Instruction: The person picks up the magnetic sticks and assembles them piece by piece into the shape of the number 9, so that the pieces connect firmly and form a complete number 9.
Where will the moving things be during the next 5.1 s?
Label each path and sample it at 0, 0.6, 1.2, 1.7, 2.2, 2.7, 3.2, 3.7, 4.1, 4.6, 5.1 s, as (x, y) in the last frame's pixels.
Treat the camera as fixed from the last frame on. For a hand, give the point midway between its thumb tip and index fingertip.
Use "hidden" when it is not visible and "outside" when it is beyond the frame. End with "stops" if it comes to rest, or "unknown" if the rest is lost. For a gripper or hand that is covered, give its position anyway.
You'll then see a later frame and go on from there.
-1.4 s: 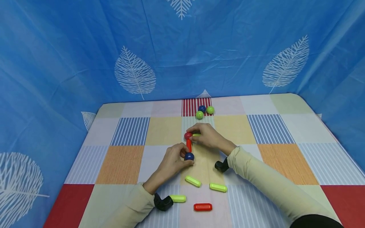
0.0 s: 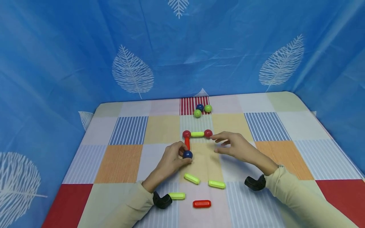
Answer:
lime green magnetic stick: (217, 184) (217, 184) (217, 185) (218, 165) (206, 154) (200, 152) stops
right hand: (214, 144) (219, 175) (216, 187) (217, 167) (206, 155) (200, 154) (199, 156) (200, 157) (200, 157) (200, 159) (193, 178)

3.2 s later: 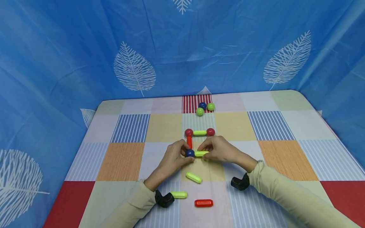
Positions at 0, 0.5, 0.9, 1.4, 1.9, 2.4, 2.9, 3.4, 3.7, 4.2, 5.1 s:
lime green magnetic stick: (194, 177) (194, 177) (194, 177) (194, 177) (194, 177) (194, 177) (205, 169) (217, 141) (217, 140) (216, 140) (213, 142)
right hand: (202, 155) (202, 156) (202, 156) (203, 158) (195, 178) (193, 180) (204, 171) (218, 142) (218, 140) (217, 140) (215, 141)

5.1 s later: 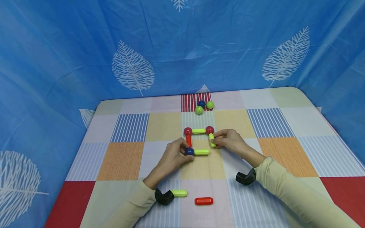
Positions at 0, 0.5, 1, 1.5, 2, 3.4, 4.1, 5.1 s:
green magnetic ball: (210, 105) (210, 105) (210, 105) (210, 105) (210, 105) (210, 105) (210, 105) (228, 108)
right hand: (214, 139) (213, 139) (216, 133) (210, 129) (210, 128) (215, 111) (212, 102) (228, 108)

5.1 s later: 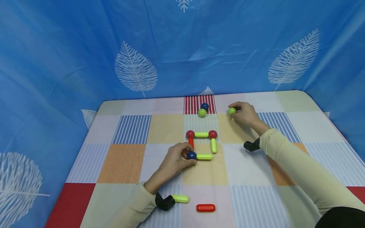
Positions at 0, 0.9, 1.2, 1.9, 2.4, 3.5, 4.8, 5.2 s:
green magnetic ball: (232, 111) (245, 145) (236, 153) (220, 158) (218, 158) stops
right hand: (232, 111) (244, 145) (235, 153) (218, 159) (215, 159) (214, 159) (213, 134) (213, 133)

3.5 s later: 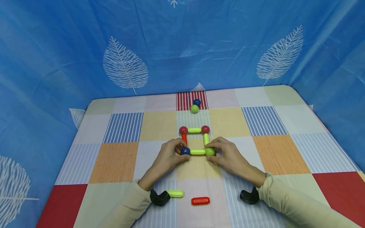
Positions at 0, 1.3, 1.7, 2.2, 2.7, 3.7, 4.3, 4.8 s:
right hand: (207, 154) (206, 130) (205, 128) (205, 128) (206, 128) (203, 138) (198, 188) (197, 206)

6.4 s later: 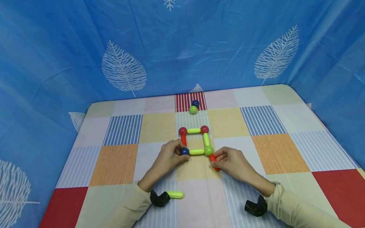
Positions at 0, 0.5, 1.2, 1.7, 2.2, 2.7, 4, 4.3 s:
green magnetic ball: (193, 110) (193, 110) (193, 110) (193, 110) (193, 110) (193, 110) (190, 110) (177, 118)
left hand: (189, 155) (189, 155) (189, 155) (189, 155) (189, 155) (189, 144) (191, 110) (178, 117)
right hand: (214, 161) (211, 162) (212, 162) (213, 131) (203, 128) stops

